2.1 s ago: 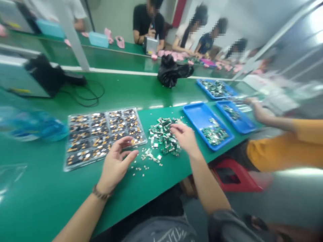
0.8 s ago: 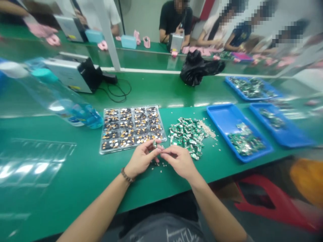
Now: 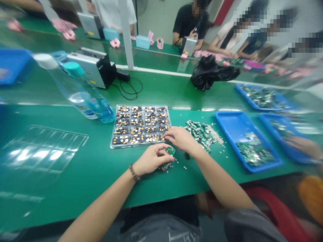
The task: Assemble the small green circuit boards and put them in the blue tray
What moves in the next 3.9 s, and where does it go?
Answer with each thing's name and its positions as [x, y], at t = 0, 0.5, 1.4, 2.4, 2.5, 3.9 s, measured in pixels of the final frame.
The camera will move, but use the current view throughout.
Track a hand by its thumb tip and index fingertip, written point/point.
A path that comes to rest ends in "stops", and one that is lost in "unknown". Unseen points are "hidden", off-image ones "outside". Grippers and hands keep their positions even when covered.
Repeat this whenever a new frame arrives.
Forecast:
small green circuit board: [171, 151] [155, 135] [159, 136] [159, 137] [159, 137] [253, 133]
left hand: [175, 158]/[174, 150] [161, 138]/[156, 134] [164, 140]/[160, 136] [164, 141]/[161, 135] [165, 141]/[161, 133] [168, 144]/[164, 137]
right hand: [166, 137]/[164, 138] [168, 136]/[165, 136] [167, 142]/[165, 139] [166, 143]/[163, 141] [166, 143]/[163, 142] [256, 135]/[255, 135]

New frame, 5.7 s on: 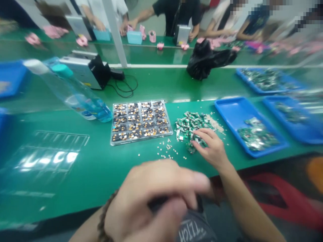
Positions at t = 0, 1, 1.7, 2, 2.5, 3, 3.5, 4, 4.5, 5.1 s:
small green circuit board: hidden [162, 135] [165, 140] [158, 133] [146, 130] [148, 130] [153, 128] stops
tiny black and orange component: hidden hidden hidden hidden hidden [163, 128] [158, 131] stops
left hand: [175, 195]/[170, 174] [168, 138]/[165, 136] [164, 139]/[162, 134] [154, 131]/[152, 128] [155, 130]/[151, 123] [157, 133]/[150, 119] [157, 132]/[155, 123] stops
right hand: [195, 141]/[194, 132] [168, 136]/[167, 135] [179, 142]/[176, 142] [168, 136]/[165, 135] [162, 131]/[161, 131] [165, 128]/[163, 128] [160, 133]/[159, 131] [160, 132]/[157, 132] stops

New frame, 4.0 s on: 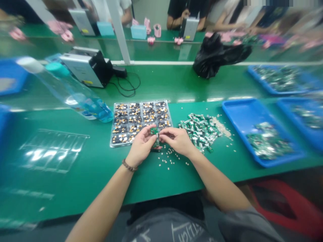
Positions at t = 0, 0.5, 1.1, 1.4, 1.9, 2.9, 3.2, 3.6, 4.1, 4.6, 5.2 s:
small green circuit board: [154, 131] [154, 131] [154, 132] [154, 132] [151, 131] [267, 132] hidden hidden hidden hidden hidden
small green circuit board: hidden hidden hidden hidden hidden hidden hidden [175, 148] [170, 141] [164, 138] [173, 159]
left hand: [159, 136]/[157, 125] [159, 136]/[157, 126] [159, 136]/[157, 125] [159, 135]/[157, 124] [155, 134]/[152, 126] [156, 135]/[154, 130] [156, 134]/[154, 130] [165, 142]/[165, 137] [170, 148]/[168, 134] [168, 146]/[167, 145] [173, 167]/[172, 161]
right hand: [161, 136]/[159, 136] [160, 137]/[158, 136] [159, 137]/[157, 136] [159, 137]/[158, 136] [157, 141]/[157, 130] [270, 129]/[271, 132] [189, 147]/[189, 143] [180, 154]/[178, 152] [174, 147]/[171, 143] [165, 150]/[164, 147] [165, 130]/[161, 128]

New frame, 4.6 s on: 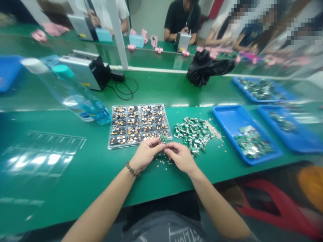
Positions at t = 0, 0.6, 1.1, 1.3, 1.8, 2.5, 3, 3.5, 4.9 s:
small green circuit board: [163, 138] [172, 158] [158, 135] [157, 132] [155, 132] [155, 133] [151, 133] [246, 136] hidden
tiny black and orange component: hidden hidden [167, 129] [162, 133] [160, 135] [158, 137] [157, 135] hidden hidden
left hand: [167, 145]/[165, 145] [172, 165]/[171, 160] [163, 140]/[160, 138] [159, 137]/[157, 134] [159, 136]/[157, 135] [159, 137]/[158, 134] [157, 135]/[153, 133] [159, 138]/[158, 133] [165, 146]/[167, 143]
right hand: [164, 149]/[163, 148] [163, 131]/[159, 130] [167, 128]/[167, 127] [166, 134]/[162, 132] [163, 138]/[160, 135] [161, 139]/[158, 137] [157, 144]/[157, 134] [246, 135]/[249, 137] [208, 139]/[204, 138]

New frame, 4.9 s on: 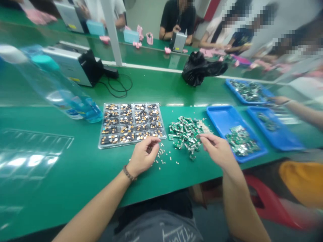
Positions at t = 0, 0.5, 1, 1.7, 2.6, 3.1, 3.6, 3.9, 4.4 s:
small green circuit board: [197, 137] [157, 139] [161, 144] [160, 146] [155, 140] [146, 132] [148, 133] [151, 134] [150, 135]
tiny black and orange component: hidden hidden hidden hidden hidden [152, 130] [156, 139] [156, 138] [153, 140]
left hand: [159, 146]/[161, 142] [163, 146]/[161, 142] [164, 150]/[161, 146] [163, 148]/[158, 143] [160, 145]/[157, 141] [150, 137]/[150, 128] [152, 139]/[150, 128] stops
right hand: [201, 139]/[197, 138] [166, 141]/[165, 141] [165, 148]/[165, 150] [162, 153]/[161, 155] [163, 140]/[159, 140] [154, 135]/[155, 138] [159, 140]/[157, 138] [159, 141]/[158, 138] [157, 142]/[155, 139]

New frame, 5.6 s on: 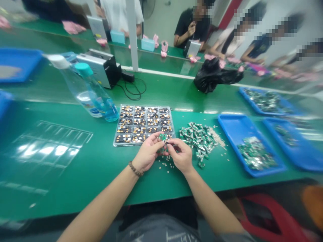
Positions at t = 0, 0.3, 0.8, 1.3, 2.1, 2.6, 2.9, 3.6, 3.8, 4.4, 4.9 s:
small green circuit board: [163, 137] [161, 137] [219, 130] [252, 135] [253, 140] hidden hidden hidden hidden hidden hidden
small green circuit board: hidden hidden hidden hidden hidden hidden hidden hidden hidden [200, 130] [160, 141]
left hand: [166, 143]/[164, 133] [167, 142]/[164, 138] [168, 142]/[166, 134] [172, 148]/[172, 141] [173, 148]/[171, 141] [172, 146]/[170, 140] [172, 147]/[170, 140] [172, 148]/[171, 142] [171, 147]/[171, 142] [172, 149]/[172, 144] [169, 143]/[170, 140]
right hand: [169, 146]/[167, 143] [169, 147]/[169, 139] [219, 135]/[220, 132] [256, 138]/[256, 139] [256, 143]/[257, 143] [251, 145]/[253, 145] [251, 152]/[253, 153] [251, 153]/[254, 153] [235, 141]/[235, 138] [201, 131]/[198, 134] [170, 148]/[168, 145]

